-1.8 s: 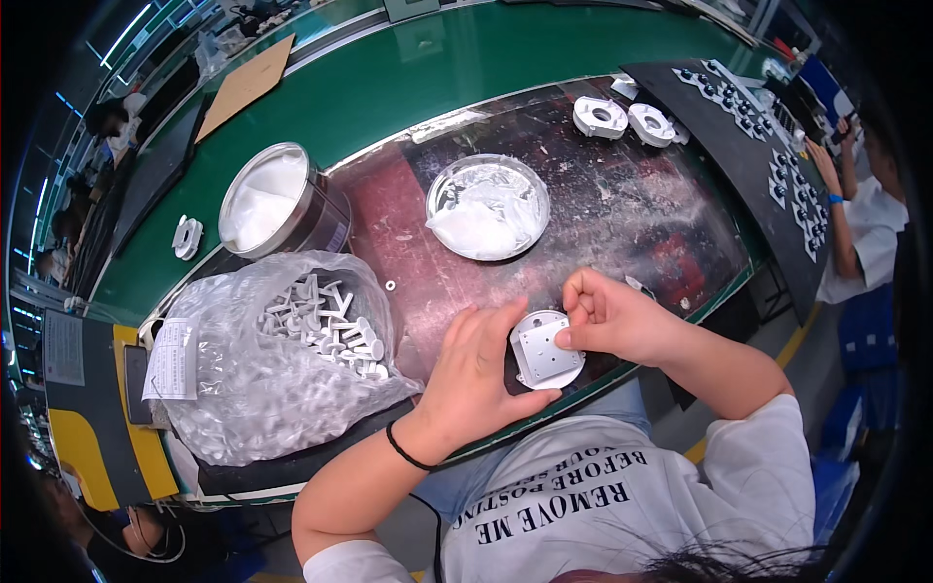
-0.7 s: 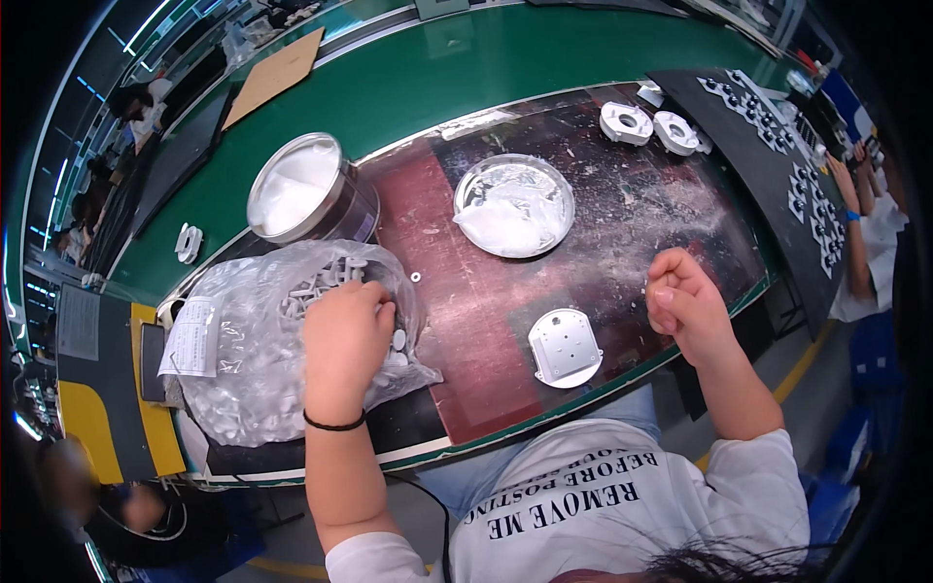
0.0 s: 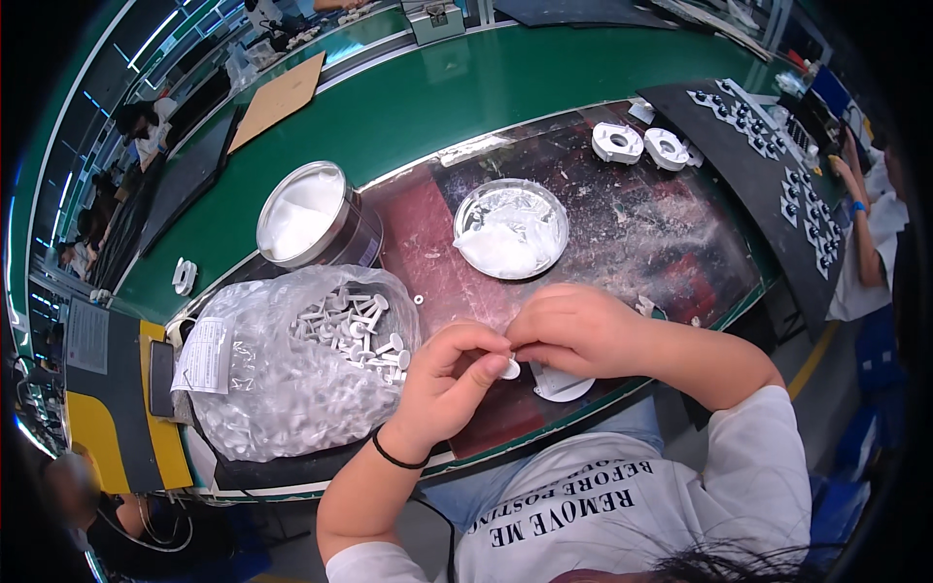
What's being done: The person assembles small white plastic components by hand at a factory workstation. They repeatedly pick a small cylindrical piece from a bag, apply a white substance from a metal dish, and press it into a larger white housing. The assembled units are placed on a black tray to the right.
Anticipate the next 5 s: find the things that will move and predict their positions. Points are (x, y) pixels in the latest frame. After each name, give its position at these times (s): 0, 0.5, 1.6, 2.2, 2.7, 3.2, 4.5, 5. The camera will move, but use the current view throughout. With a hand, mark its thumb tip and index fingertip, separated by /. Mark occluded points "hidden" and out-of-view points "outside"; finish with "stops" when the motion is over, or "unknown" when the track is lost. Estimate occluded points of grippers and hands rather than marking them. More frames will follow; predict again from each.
white round housing with square plate: (561, 380) (561, 380) (561, 380) (558, 364) (558, 364) (558, 360) (429, 105) (429, 105)
white round plastic housing: (617, 141) (617, 141) (617, 141) (617, 141) (617, 141) (617, 141) (603, 140) (605, 198)
white flat-headed plastic pin: (509, 366) (555, 231) (579, 236) (553, 316) (557, 324) (549, 333) (421, 77) (421, 77)
left hand: (501, 364)/(500, 344) (484, 344)/(492, 304) (489, 358)/(505, 320) (555, 407)/(530, 294) (555, 407)/(517, 288) (557, 404)/(515, 290) (513, 360)/(511, 299) (514, 364)/(520, 314)
right hand: (523, 363)/(511, 342) (575, 237)/(573, 227) (588, 252)/(575, 248) (563, 337)/(554, 327) (566, 341)/(554, 327) (600, 349)/(583, 325) (579, 151)/(578, 118) (630, 189)/(620, 183)

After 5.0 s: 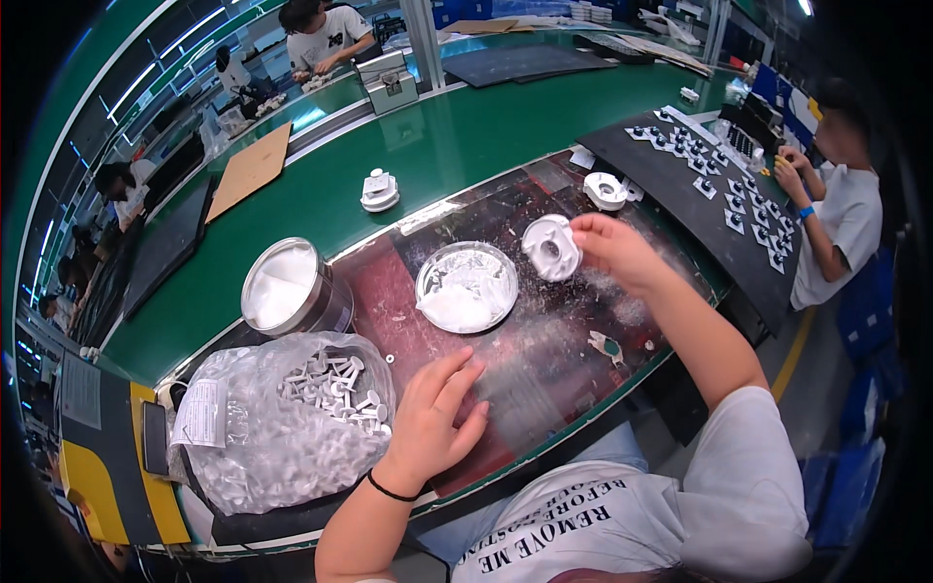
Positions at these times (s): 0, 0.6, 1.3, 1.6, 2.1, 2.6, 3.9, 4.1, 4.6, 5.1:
white round plastic housing: (551, 248) (517, 397) (507, 401) (507, 400) (506, 392) (495, 393) (486, 392) stops
square metal plate with black ring: hidden hidden (731, 222) (722, 220) (681, 226) (525, 381) (500, 393) stops
left hand: (481, 407)/(479, 362) (500, 430)/(523, 392) (495, 436)/(482, 435) (495, 437)/(483, 436) (504, 440)/(498, 404) (511, 432)/(477, 352) (514, 427)/(477, 342) (514, 426)/(473, 342) stops
right hand: (572, 236)/(563, 232) (544, 421)/(528, 380) (730, 228)/(736, 228) (719, 231)/(723, 225) (688, 241)/(693, 235) (526, 359)/(513, 353) (514, 415)/(496, 384) stops

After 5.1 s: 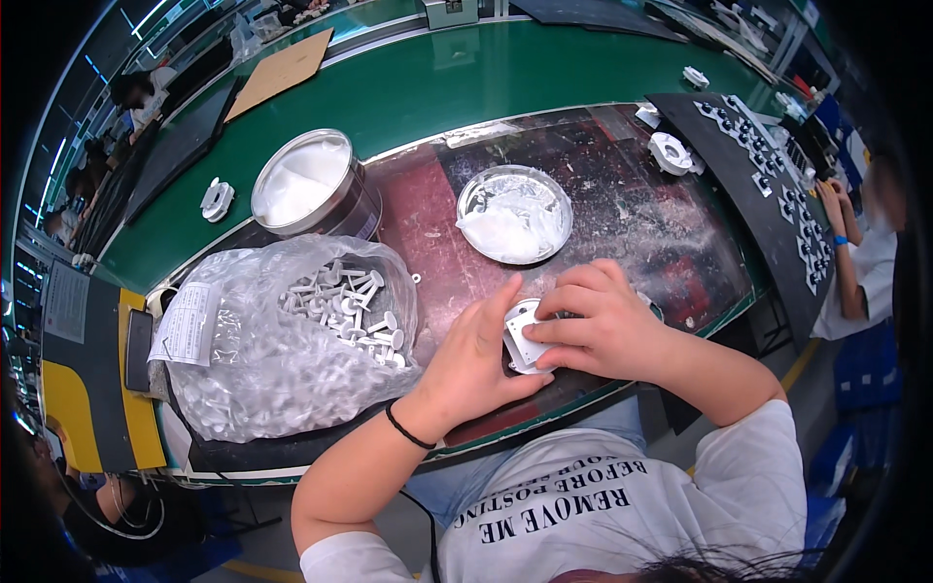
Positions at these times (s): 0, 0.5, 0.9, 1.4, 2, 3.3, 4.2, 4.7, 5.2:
white flat-headed plastic pin: hidden hidden hidden hidden (486, 333) (575, 216) (595, 208) (601, 212) (541, 292)
left hand: (538, 379)/(514, 272) (539, 376)/(514, 272) (537, 375)/(510, 272) (391, 320)/(388, 303) (463, 317)/(464, 305) (483, 324)/(492, 298) (485, 324)/(491, 302) (508, 355)/(492, 285) (531, 379)/(495, 264)
right hand: (550, 364)/(536, 336) (546, 365)/(542, 339) (569, 364)/(552, 344) (612, 316)/(606, 305) (523, 334)/(511, 318) (577, 228)/(577, 220) (590, 224)/(589, 215) (582, 243)/(574, 231) (533, 316)/(526, 304)

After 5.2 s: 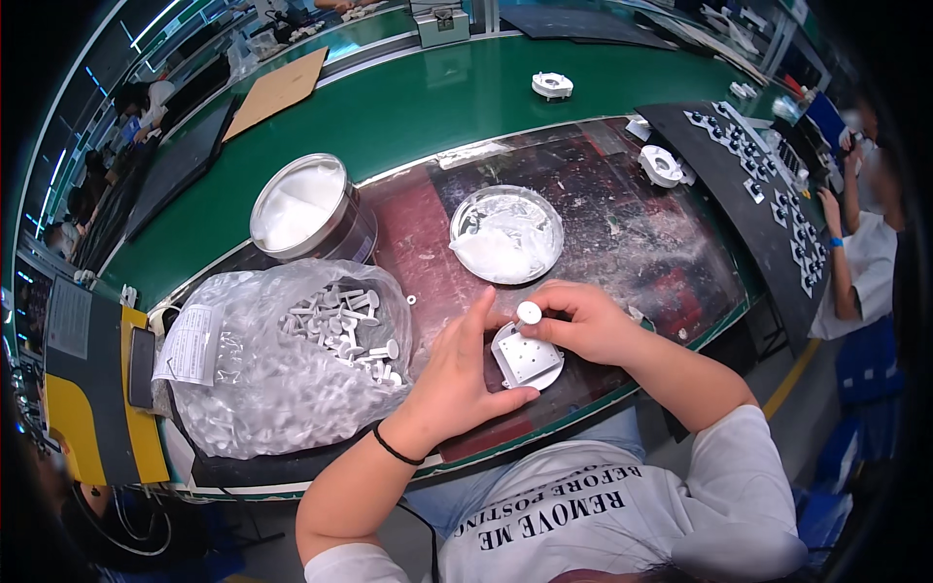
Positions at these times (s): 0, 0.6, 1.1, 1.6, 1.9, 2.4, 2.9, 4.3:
white round plastic housing: (528, 357) (527, 353) (526, 350) (539, 119) (517, 91) (456, 92) stops
white round plastic housing: (551, 86) (551, 86) (551, 86) (551, 86) (551, 86) (424, 79) (384, 197) (546, 363)
square metal plate with black ring: (528, 356) (528, 356) (530, 349) (548, 116) (527, 94) (507, 90) (457, 82) (457, 82)
white flat-headed plastic pin: (529, 313) (519, 323) (522, 320) (529, 88) (516, 66) (470, 60) stops
right hand: (526, 334)/(519, 322) (537, 329)/(523, 312) (559, 346)/(544, 324) (567, 122)/(566, 122) (543, 101)/(545, 104) (469, 110)/(460, 107) (460, 217)/(452, 224) (724, 227)/(735, 217)

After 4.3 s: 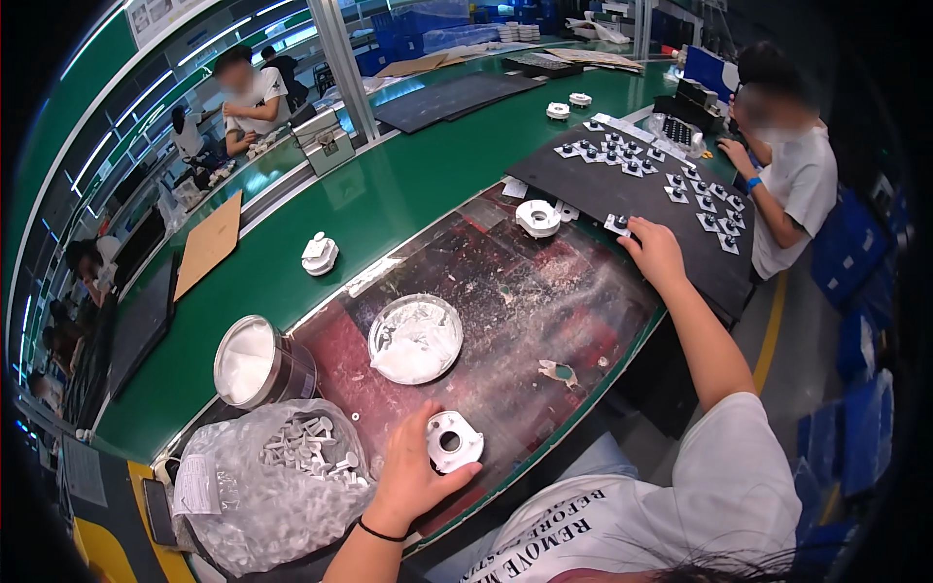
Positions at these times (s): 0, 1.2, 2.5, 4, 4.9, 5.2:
square metal plate with black ring: (618, 224) (453, 437) stops
white flat-headed plastic pin: hidden hidden (339, 461) (380, 375) (383, 369) (403, 409)
left hand: (475, 470)/(428, 403) (481, 468)/(420, 396) (358, 466)/(342, 446) (397, 443)/(376, 412) (403, 447)/(380, 411) (468, 478)/(389, 392)
right hand: (620, 240)/(629, 225) (464, 427)/(464, 401) (502, 399)/(497, 371) (473, 339)/(465, 331) (480, 331)/(470, 319) (454, 407)/(441, 393)

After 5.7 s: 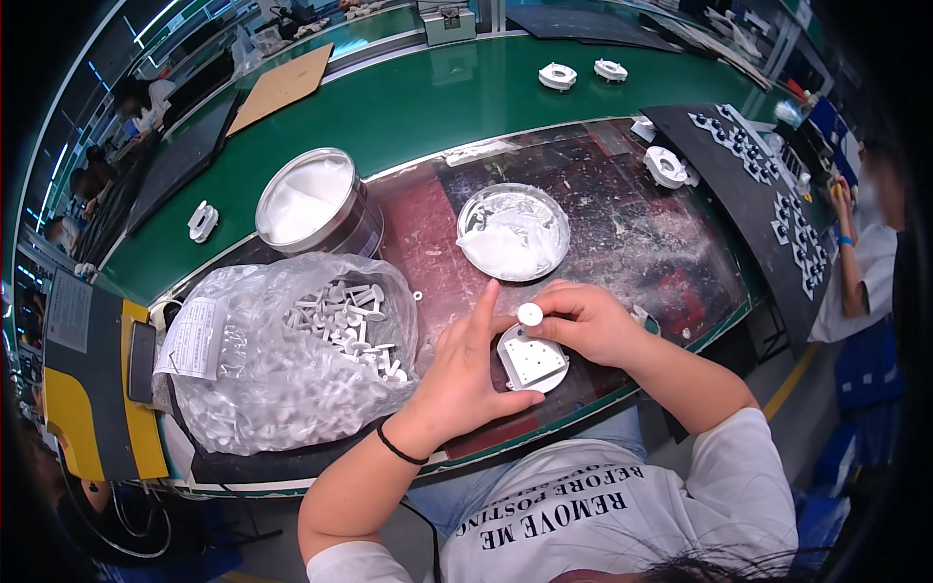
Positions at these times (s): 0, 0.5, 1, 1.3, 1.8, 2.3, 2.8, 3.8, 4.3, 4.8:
white round plastic housing: (534, 359) (532, 352) (480, 151) (424, 108) (309, 141) stops
white round plastic housing: (557, 76) (557, 76) (557, 76) (557, 76) (464, 68) (428, 210) (479, 338) (523, 381) (549, 380) (566, 382)
white round plastic housing: (611, 70) (611, 70) (611, 70) (611, 70) (611, 70) (611, 70) (611, 70) (570, 138) (629, 188) (629, 188)
square metal plate with black ring: (534, 357) (534, 351) (481, 146) (425, 100) (305, 138) stops
white flat-headed plastic pin: (529, 315) (521, 326) (448, 91) (410, 79) (306, 127) stops
left hand: (530, 397)/(490, 277) (532, 394)/(484, 274) (518, 365)/(434, 267) (515, 362)/(456, 271) (510, 355)/(482, 280) (494, 333)/(400, 252) (499, 372)/(474, 292) (527, 414)/(525, 343) (512, 419)/(512, 335) (508, 411)/(508, 336)
right hand: (530, 335)/(519, 319) (564, 335)/(551, 309) (508, 159)/(502, 161) (455, 116)/(459, 122) (494, 105)/(498, 91) (492, 225)/(468, 233) (534, 264)/(507, 259) (567, 160)/(564, 136) (740, 235)/(743, 220) (764, 237)/(769, 237)

